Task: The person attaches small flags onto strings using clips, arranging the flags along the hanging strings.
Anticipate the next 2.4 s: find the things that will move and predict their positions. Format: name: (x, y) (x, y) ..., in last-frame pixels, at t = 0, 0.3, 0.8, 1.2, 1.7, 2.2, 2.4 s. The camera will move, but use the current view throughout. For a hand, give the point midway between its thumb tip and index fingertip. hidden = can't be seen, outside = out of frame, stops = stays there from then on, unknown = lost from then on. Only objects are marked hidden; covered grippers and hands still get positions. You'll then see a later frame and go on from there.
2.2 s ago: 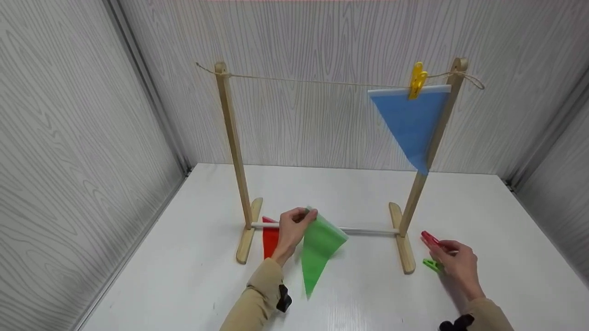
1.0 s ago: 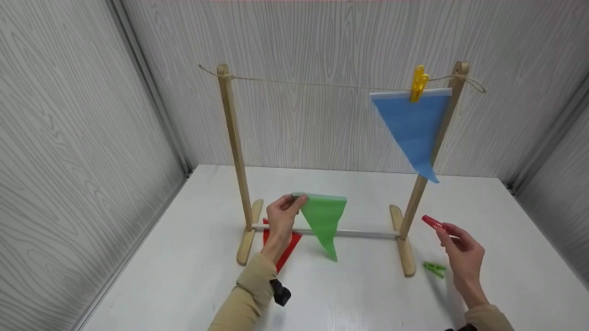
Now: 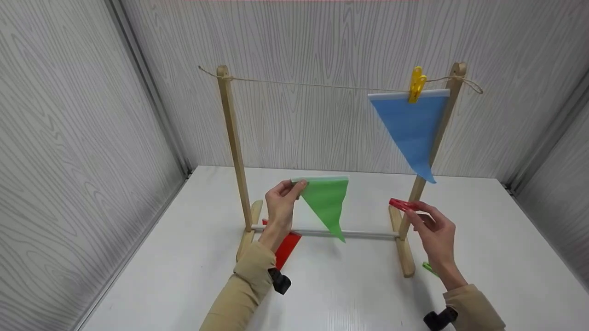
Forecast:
green triangular flag: (327, 200) (329, 196) (328, 184) (325, 174) (332, 161) (329, 154) (330, 149)
red clothespin: (401, 204) (391, 199) (376, 187) (368, 174) (365, 146) (360, 122) (359, 112)
left hand: (300, 178) (302, 174) (298, 164) (297, 154) (301, 139) (296, 129) (296, 126)
right hand: (407, 203) (397, 196) (383, 181) (374, 168) (370, 138) (365, 110) (362, 101)

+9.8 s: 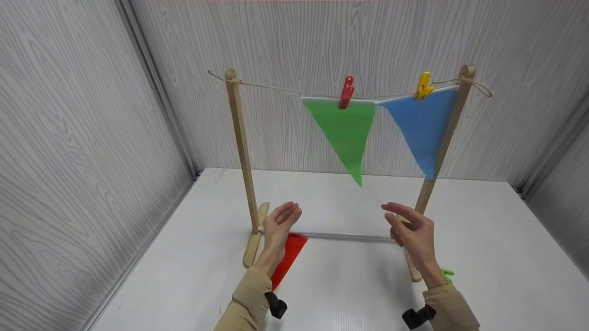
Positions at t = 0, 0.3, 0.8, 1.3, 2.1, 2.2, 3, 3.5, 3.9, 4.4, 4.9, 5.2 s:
left hand: (293, 202) (291, 210) (289, 218) (284, 230) (274, 237) (274, 238) (274, 243) (277, 242) (279, 243) (291, 236) (289, 241) (288, 242)
right hand: (383, 206) (389, 217) (404, 228) (418, 235) (438, 245) (439, 247) (440, 253) (440, 254) (441, 254) (441, 256) (444, 263) (443, 268)

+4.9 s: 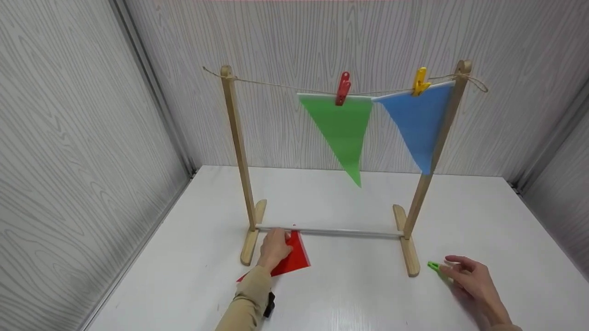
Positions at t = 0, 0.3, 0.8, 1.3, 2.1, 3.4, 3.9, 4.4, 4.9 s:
red triangular flag: (289, 258) (289, 258) (288, 259) (286, 259) (286, 259) (293, 254) (298, 249) stops
green clothespin: (438, 268) (439, 267) (440, 265) (440, 261) (441, 257) stops
left hand: (286, 238) (286, 239) (286, 239) (285, 236) (289, 236) (282, 230) (282, 223) (280, 219) (280, 217)

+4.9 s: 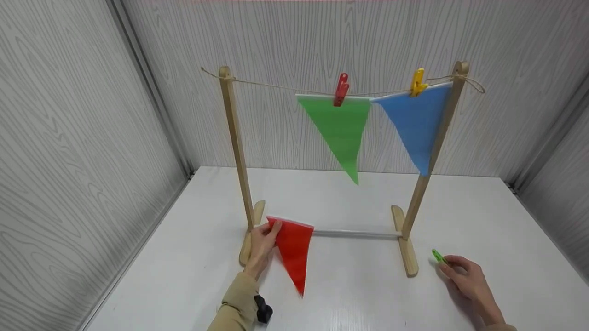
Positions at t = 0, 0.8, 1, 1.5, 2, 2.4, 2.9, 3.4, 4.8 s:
red triangular flag: (294, 247) (288, 244) (289, 242) (288, 237) (288, 236) (290, 232) (288, 220) (285, 218) (276, 200)
green clothespin: (439, 257) (438, 256) (438, 256) (437, 255) (433, 254) (425, 250) (416, 237) (406, 222) (367, 192)
left hand: (279, 218) (276, 215) (275, 213) (274, 212) (272, 210) (271, 209) (269, 204) (266, 199) (255, 179)
right hand: (437, 255) (436, 255) (436, 255) (435, 255) (430, 254) (422, 249) (412, 235) (403, 220) (369, 190)

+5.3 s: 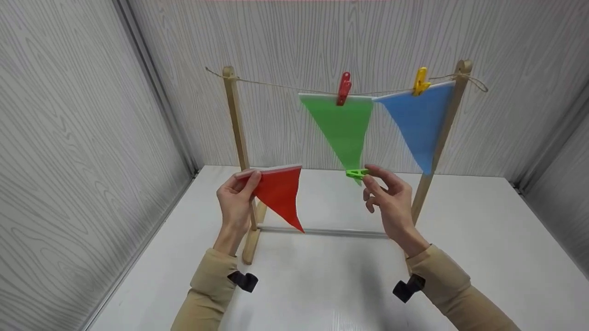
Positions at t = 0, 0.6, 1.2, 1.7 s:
red triangular flag: (279, 191) (273, 184) (269, 171) (270, 165)
green clothespin: (358, 174) (345, 156) (325, 135) (312, 118)
left hand: (255, 168) (248, 158) (243, 149) (242, 141)
right hand: (360, 169) (347, 152) (328, 130) (315, 111)

